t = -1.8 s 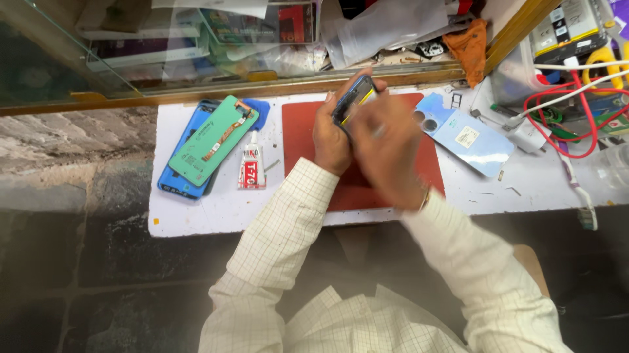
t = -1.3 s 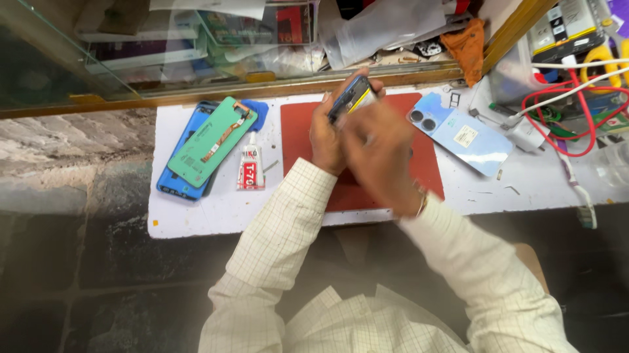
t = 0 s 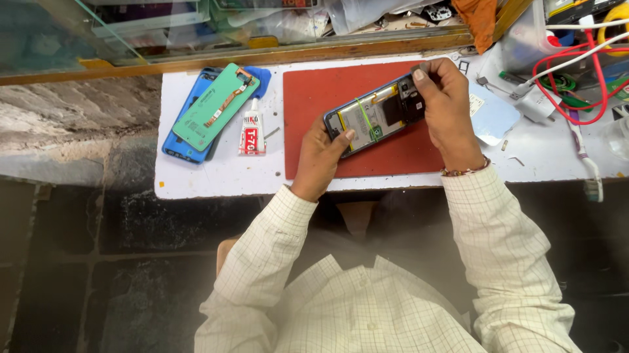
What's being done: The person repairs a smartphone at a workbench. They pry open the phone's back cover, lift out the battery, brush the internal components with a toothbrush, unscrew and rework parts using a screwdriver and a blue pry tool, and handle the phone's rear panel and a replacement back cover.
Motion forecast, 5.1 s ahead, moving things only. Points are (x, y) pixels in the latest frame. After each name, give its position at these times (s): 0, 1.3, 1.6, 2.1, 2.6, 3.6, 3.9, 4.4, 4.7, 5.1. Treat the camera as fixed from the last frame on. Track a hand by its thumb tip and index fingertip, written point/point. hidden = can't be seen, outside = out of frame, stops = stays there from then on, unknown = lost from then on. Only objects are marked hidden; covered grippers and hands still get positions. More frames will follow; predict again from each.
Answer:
thin metal scraping blade: hidden (334, 127) (334, 124) (335, 122) (333, 124) (356, 109) (353, 112) (444, 100) (441, 102) (427, 103)
left hand: (351, 132)/(349, 115) (349, 138)/(350, 131) (347, 139)/(350, 121) (347, 139)/(351, 121) (348, 139)/(351, 122) (353, 139)/(352, 122) (352, 139)/(353, 123) (348, 140)/(346, 108) (354, 126)/(343, 104) (366, 106)/(353, 110)
right hand: (417, 75)/(418, 75) (344, 122)/(344, 115) (343, 131)/(339, 124) (343, 124)/(340, 117) (339, 130)/(334, 124) (351, 117)/(351, 115) (355, 115)/(358, 112) (451, 97)/(452, 97) (438, 105)/(437, 102) (427, 109)/(429, 102)

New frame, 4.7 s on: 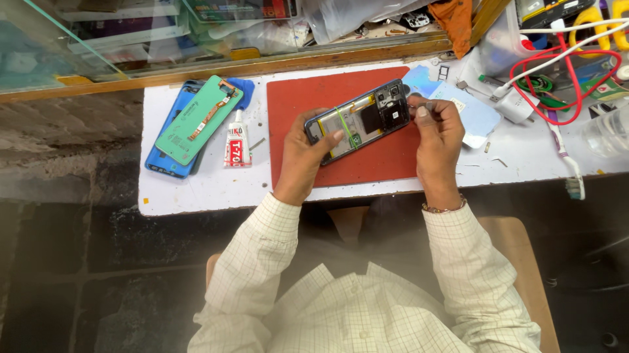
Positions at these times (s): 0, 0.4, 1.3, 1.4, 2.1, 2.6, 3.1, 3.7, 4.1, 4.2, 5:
thin metal scraping blade: (425, 107) (410, 108) (363, 110) (369, 108) (370, 108) (367, 109) (369, 108) (367, 109) (374, 104) (365, 109) (372, 105)
left hand: (339, 134)/(328, 112) (351, 113)/(338, 117) stops
right hand: (421, 110)/(420, 107) (411, 114)/(413, 107) (370, 111)/(371, 103) (370, 111)/(371, 103) (372, 111)/(375, 106) (369, 113)/(372, 108) (370, 112)/(373, 106) (376, 108)/(379, 104) stops

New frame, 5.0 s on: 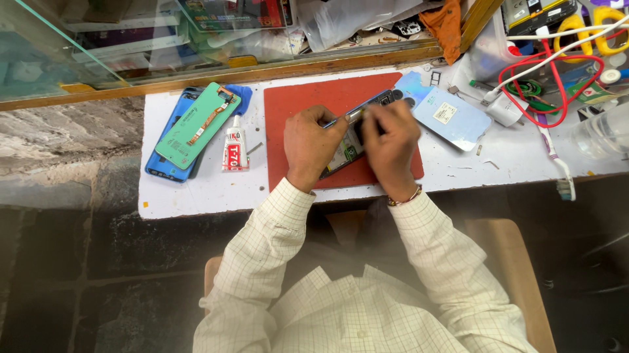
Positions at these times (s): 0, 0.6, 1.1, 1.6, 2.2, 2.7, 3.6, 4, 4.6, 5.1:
blue-framed opened smartphone with green battery tab: (351, 133) (352, 134) (350, 133) (350, 133) (349, 132) (359, 106) (359, 117) (353, 121) stops
thin metal scraping blade: (366, 110) (378, 102) (361, 112) (375, 102) (373, 101) (408, 94) (370, 73) (337, 86) (360, 63) (336, 85)
left hand: (346, 117)/(335, 122) (345, 118)/(334, 122) (345, 116)/(333, 122) (343, 117)/(332, 120) (341, 117)/(329, 121) (330, 105)/(333, 111) (306, 55)/(367, 50) (317, 65)/(362, 54) (319, 70)/(357, 56) (318, 70)/(360, 59)
right hand: (370, 111)/(373, 106) (370, 109)/(372, 107) (371, 109)/(373, 107) (377, 104)/(380, 99) (382, 100)/(385, 95) (408, 96)/(405, 94) (374, 81)/(375, 70) (340, 88)/(341, 82) (354, 75)/(355, 76) (336, 88)/(333, 80)

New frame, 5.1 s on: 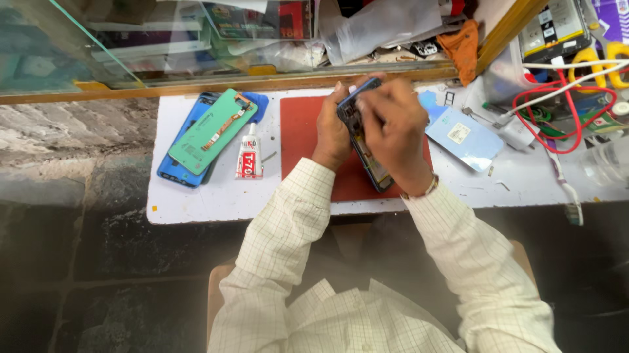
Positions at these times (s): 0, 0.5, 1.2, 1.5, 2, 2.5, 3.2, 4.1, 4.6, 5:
blue-framed opened smartphone with green battery tab: (369, 135) (368, 135) (374, 135) (376, 129) (375, 141) (370, 157) (375, 149) (359, 134) (357, 131) (383, 164)
thin metal scraping blade: (359, 100) (355, 102) (391, 100) (448, 111) (443, 125) (400, 137) hidden hidden (445, 155) (445, 155)
left hand: (337, 84)/(379, 76) (337, 84)/(378, 74) (336, 85)/(376, 76) (342, 86)/(365, 69) (336, 137)/(332, 105) (348, 163)/(347, 144) (348, 164)/(352, 160) (334, 128)/(327, 113) (350, 114)/(347, 108) (325, 117)/(355, 105)
right hand: (358, 103)/(357, 96) (361, 105)/(363, 98) (396, 106)/(397, 100) (440, 111)/(440, 109) (438, 127)/(437, 127) (400, 142)/(403, 136) (353, 158)/(355, 154) (461, 138)/(463, 133) (414, 164)/(448, 122) (413, 205)/(405, 183)

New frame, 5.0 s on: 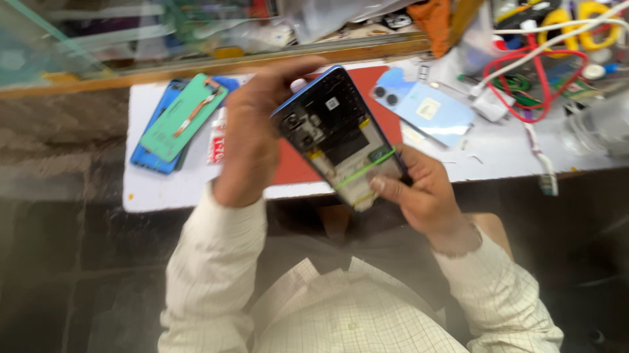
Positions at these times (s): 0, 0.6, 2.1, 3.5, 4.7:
blue-framed opened smartphone with green battery tab: (342, 142) (427, 153) (332, 154) (301, 121) (305, 120)
bare phone chassis with gray battery: (521, 14) (521, 14) (521, 14) hidden outside
red charging cable: (529, 77) (529, 77) (529, 77) (529, 77) (571, 120)
white charging cable: (534, 53) (534, 53) (534, 53) (534, 53) (587, 100)
left hand: (268, 96)/(305, 82) (374, 296)/(405, 283) (313, 139)/(311, 115) (296, 109)/(275, 131) (304, 94)/(283, 107)
right hand: (380, 182)/(372, 161) (454, 214)/(453, 184) (370, 179)/(367, 157) outside (570, 40)/(596, 15)

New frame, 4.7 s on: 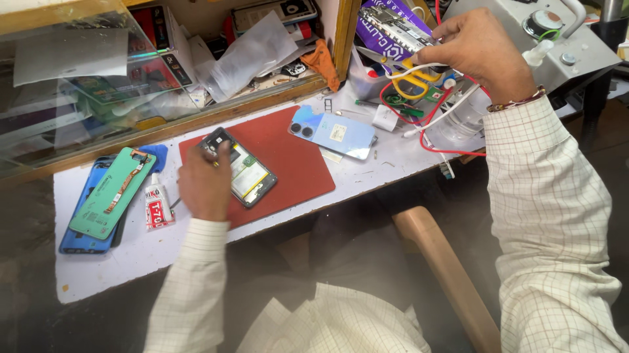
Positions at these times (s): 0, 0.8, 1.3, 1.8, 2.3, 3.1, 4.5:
bare phone chassis with gray battery: (399, 27) (383, 40) (282, 21) (288, 100) (296, 142) (281, 153) (291, 155)
red charging cable: (447, 118) (427, 125) (418, 85) (397, 137) stops
white charging cable: (450, 101) (417, 131) (443, 103) stops
left hand: (231, 144)/(215, 160) (373, 56)/(378, 58) (282, 43)/(286, 38) (297, 116)/(290, 109) (274, 152)/(271, 137) (275, 160)/(274, 147) (276, 157)/(268, 149)
right hand: (421, 61)/(433, 42) (398, 91)/(428, 39) (413, 100)/(449, 71) (333, 119)/(319, 92) (325, 152)/(321, 138) (297, 149)/(296, 146) (297, 149)/(300, 148)

